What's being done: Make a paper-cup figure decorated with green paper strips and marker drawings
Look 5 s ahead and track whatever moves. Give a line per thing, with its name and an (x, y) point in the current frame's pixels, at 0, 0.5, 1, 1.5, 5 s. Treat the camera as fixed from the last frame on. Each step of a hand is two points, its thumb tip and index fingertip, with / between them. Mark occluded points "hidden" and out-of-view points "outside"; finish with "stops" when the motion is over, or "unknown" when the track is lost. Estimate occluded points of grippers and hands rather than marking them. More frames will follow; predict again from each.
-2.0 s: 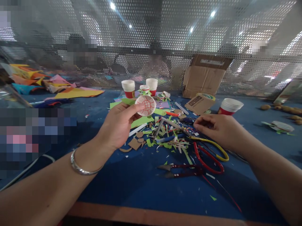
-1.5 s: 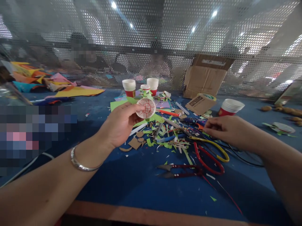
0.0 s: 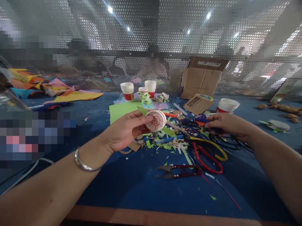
paper-cup turtle with red shell markings and green strips: (156, 121) (153, 121) (155, 125) (153, 122) (155, 131)
blue hot glue gun: (202, 119) (212, 103) (218, 97) (205, 114) hidden
left hand: (154, 116)/(156, 116) (154, 115)/(154, 116) (155, 130)/(155, 121) (153, 126)/(154, 119) (157, 136)/(158, 129)
right hand: (202, 125)/(208, 128) (209, 110)/(213, 115) (216, 109)/(212, 112) (197, 133)/(208, 140) unknown

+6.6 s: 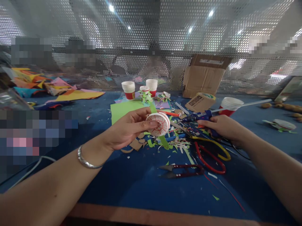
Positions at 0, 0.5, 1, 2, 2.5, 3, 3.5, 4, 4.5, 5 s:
paper-cup turtle with red shell markings and green strips: (158, 124) (157, 124) (154, 120) (154, 119) (157, 124) (160, 138) (163, 145) (167, 144) stops
blue hot glue gun: (202, 117) (200, 122) (201, 124) (204, 130) stops
left hand: (160, 124)/(162, 117) (160, 123)/(161, 118) (157, 119)/(159, 115) (156, 118)/(158, 114) (158, 123)/(159, 121) (163, 140)/(166, 134) (165, 146)/(166, 140) (170, 144)/(168, 138) stops
right hand: (196, 121)/(209, 131) (200, 121)/(212, 134) (185, 132)/(186, 134) (172, 144)/(163, 149) (172, 139)/(170, 142) (177, 139)/(180, 138) (175, 136)/(179, 140) (174, 133)/(178, 136) stops

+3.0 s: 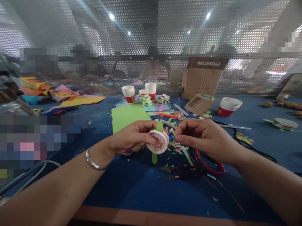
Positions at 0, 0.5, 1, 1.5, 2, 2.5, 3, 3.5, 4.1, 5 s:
paper-cup turtle with red shell markings and green strips: (158, 141) (161, 147) (165, 147) (166, 146) (165, 146) (166, 145) (155, 125) (141, 118) (143, 122) (148, 130)
small green paper leg piece: (174, 137) (173, 139) (172, 135) (173, 135) (175, 133) (176, 131) hidden hidden hidden hidden
left hand: (161, 143)/(164, 137) (162, 148)/(164, 143) (167, 147)/(166, 141) (168, 147)/(165, 141) (168, 147)/(165, 142) (169, 146)/(166, 140) (155, 125)/(155, 122) (139, 111)/(139, 115) (142, 118)/(141, 122) (149, 128)/(149, 130)
right hand: (174, 141)/(177, 141) (172, 138)/(176, 142) (171, 135)/(176, 139) (172, 135)/(175, 137) (172, 135)/(176, 138) (171, 132)/(178, 138) (172, 128)/(174, 131) (153, 143)/(151, 144) (159, 137)/(159, 139) (156, 138)/(158, 139)

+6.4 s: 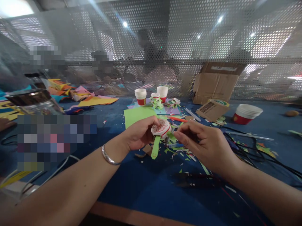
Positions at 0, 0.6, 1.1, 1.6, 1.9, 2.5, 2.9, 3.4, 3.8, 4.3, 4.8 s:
paper-cup turtle with red shell markings and green strips: (161, 129) (164, 131) (167, 131) (168, 133) (168, 136) (169, 138) (168, 131) (171, 133) (168, 125) (164, 124) (163, 124)
small green paper leg piece: hidden hidden (174, 133) (177, 126) (179, 129) (180, 129) (179, 128) (182, 126) (180, 128) hidden hidden
left hand: (161, 126)/(160, 128) (165, 129)/(166, 128) (166, 129)/(167, 124) (166, 134)/(170, 126) (170, 137)/(172, 130) (171, 137)/(174, 130) (168, 130)/(168, 125) (173, 131)/(169, 129) (171, 123)/(168, 124) (166, 119)/(161, 119) (165, 122)/(158, 115)
right hand: (175, 134)/(179, 139) (171, 136)/(174, 144) (172, 135)/(177, 142) (175, 133)/(176, 141) (175, 134)/(176, 139) (176, 130)/(178, 139) (178, 129)/(179, 137) (181, 127)/(179, 134) (180, 125)/(178, 134) (188, 117)/(189, 123) (204, 112)/(203, 116)

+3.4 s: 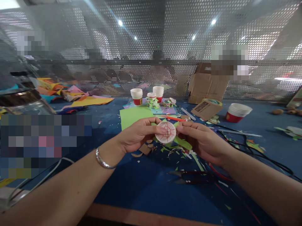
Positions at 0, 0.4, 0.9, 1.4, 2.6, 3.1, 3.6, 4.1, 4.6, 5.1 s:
paper-cup turtle with red shell markings and green strips: (166, 132) (163, 125) (159, 123) (159, 123) (161, 143) (148, 155) (148, 155) (148, 156) (165, 147) (165, 103)
left hand: (169, 131)/(165, 128) (167, 123)/(164, 123) (162, 119)/(157, 118) (161, 122)/(154, 115) (162, 135)/(157, 128) (183, 131)/(181, 110) (166, 113)/(156, 122) (144, 146)/(141, 148) (160, 136)/(153, 142) (165, 99)/(162, 101)
right hand: (176, 126)/(175, 133) (175, 124)/(173, 133) (183, 116)/(184, 122) (197, 111)/(197, 115) (190, 120)/(188, 122) (187, 132)/(178, 129) (193, 125)/(187, 121) (182, 135)/(178, 136) (176, 138)/(174, 139) (191, 120)/(189, 121)

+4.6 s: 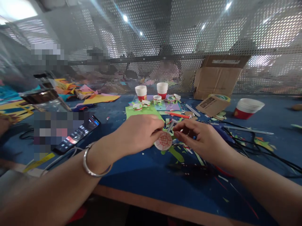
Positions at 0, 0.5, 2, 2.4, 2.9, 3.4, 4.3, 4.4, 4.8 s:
paper-cup turtle with red shell markings and green strips: (163, 141) (168, 99) (173, 101) stops
paper-cup turtle with green legs: (137, 106) (137, 106) (137, 106) (140, 107) (152, 90) (157, 94) (163, 99) (163, 99) (162, 103)
left hand: (160, 131)/(154, 136) (168, 95)/(165, 97) (148, 102)/(146, 100) (150, 102)/(148, 99) (154, 84)/(154, 86) (152, 88)/(152, 91) (156, 89)/(154, 90) (155, 88)/(153, 88) (161, 108)/(165, 99)
right hand: (176, 132)/(174, 133) (192, 115)/(190, 116) (196, 114)/(195, 116) (196, 114)/(194, 116) (194, 115)/(193, 116) (194, 116)/(193, 117) (193, 117)/(192, 118) stops

